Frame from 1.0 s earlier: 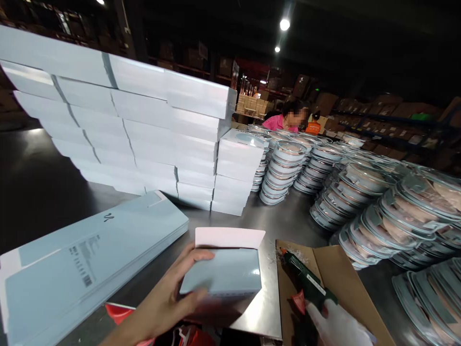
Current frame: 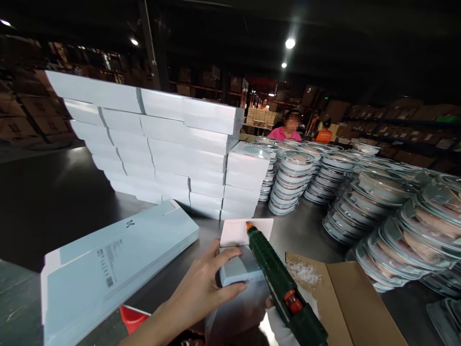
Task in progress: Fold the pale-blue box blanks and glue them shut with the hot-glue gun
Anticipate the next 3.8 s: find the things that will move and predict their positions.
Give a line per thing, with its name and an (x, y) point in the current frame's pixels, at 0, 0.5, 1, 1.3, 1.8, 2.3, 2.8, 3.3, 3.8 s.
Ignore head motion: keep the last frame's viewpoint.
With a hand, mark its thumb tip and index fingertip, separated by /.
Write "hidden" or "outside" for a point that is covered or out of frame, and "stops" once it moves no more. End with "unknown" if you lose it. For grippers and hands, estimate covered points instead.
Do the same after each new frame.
pale-blue carton: (241, 279) (238, 280) (235, 283) (235, 281) (224, 280) (279, 145) (254, 144) stops
pale-blue carton: (115, 261) (115, 261) (115, 261) (115, 261) (115, 261) (115, 261) (117, 251) (186, 289) (221, 249)
green hot-glue gun: hidden (325, 287) (322, 300) stops
left hand: (239, 283)/(243, 255) (222, 280)/(231, 252) (215, 300)/(228, 265) (211, 295)/(203, 256) (205, 262)/(210, 251) (153, 226)/(154, 218) (140, 214)/(117, 218) (179, 264)/(170, 252) (210, 255)/(215, 239)

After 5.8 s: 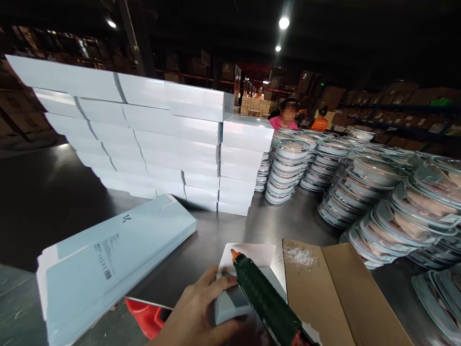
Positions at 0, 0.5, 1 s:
pale-blue carton: (245, 288) (242, 296) (241, 305)
left hand: (229, 318)/(241, 282) (223, 316)/(230, 279) (209, 328)/(224, 291)

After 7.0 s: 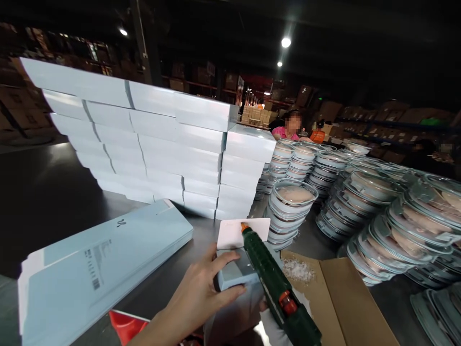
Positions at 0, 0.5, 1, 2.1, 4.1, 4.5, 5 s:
pale-blue carton: (238, 279) (236, 280) (228, 277) hidden (255, 121) stops
pale-blue carton: (102, 264) (102, 264) (102, 264) (102, 264) (231, 257) (230, 265) (230, 275)
green hot-glue gun: (277, 286) (325, 287) (309, 300) (309, 300) (309, 300) (309, 300) (305, 297)
left hand: (237, 283)/(241, 258) (222, 277)/(228, 253) (212, 297)/(222, 266) (179, 238)/(183, 220) (203, 271)/(204, 232) (197, 245)/(205, 228) (203, 302)/(215, 262)
right hand: (265, 292)/(266, 282) (310, 303)/(296, 307) (277, 299)/(290, 244) unknown

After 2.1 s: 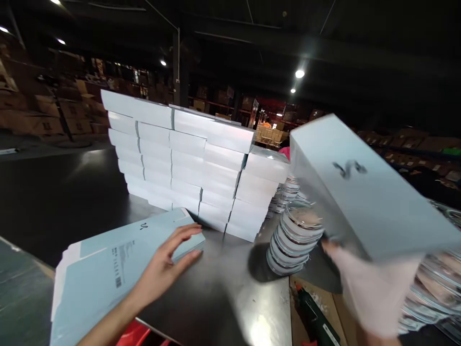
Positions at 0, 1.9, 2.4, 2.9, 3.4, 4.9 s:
pale-blue carton: (126, 264) (241, 276) (240, 283) (238, 296) (240, 294) (256, 283)
green hot-glue gun: (317, 319) (317, 319) (317, 319) (315, 328) (314, 333) hidden
left hand: (199, 249)/(203, 232) (219, 285)/(219, 246) (217, 258)/(223, 241) (217, 318)/(230, 277) (226, 309)/(237, 271) (255, 296)/(260, 264)

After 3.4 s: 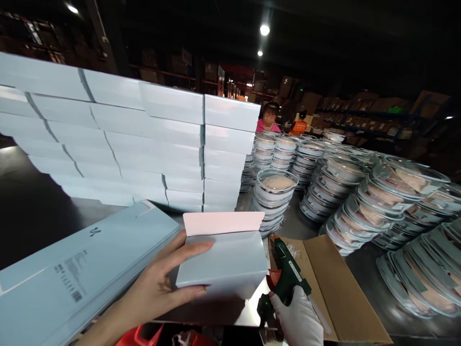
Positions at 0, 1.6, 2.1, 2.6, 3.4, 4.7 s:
pale-blue carton: (222, 261) (234, 249) (225, 261) (224, 267) (201, 282) (221, 245)
green hot-glue gun: (288, 271) hidden hidden (301, 271) stops
round clear-lidded container: (277, 183) (277, 183) (277, 183) (277, 183) (277, 183) (305, 184)
stack of round lidded containers: (272, 205) (272, 205) (272, 205) (272, 205) (272, 205) (296, 210)
left hand: (201, 278)/(208, 244) (229, 260)/(232, 232) (206, 256)/(210, 230) (198, 276)/(208, 243) (183, 254)/(190, 249) (188, 238)/(201, 234)

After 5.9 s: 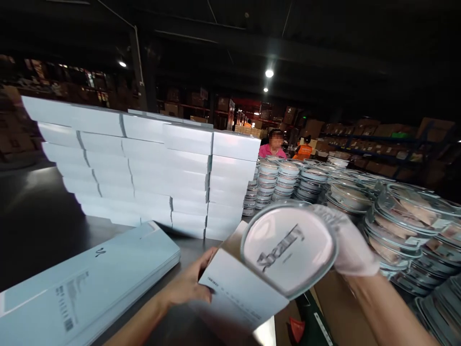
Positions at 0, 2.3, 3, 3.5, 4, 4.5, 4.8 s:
pale-blue carton: (238, 293) (226, 291) (221, 294) (217, 294) (213, 292) (240, 279) (259, 229)
green hot-glue gun: (313, 319) (250, 297) (307, 297) (297, 317) (297, 317) (297, 317) hidden
left hand: (213, 301)/(231, 259) (221, 292)/(226, 272) (205, 297)/(213, 269) (198, 305)/(209, 277) (199, 305)/(207, 297) (206, 274)/(204, 249) (205, 275)/(205, 265)

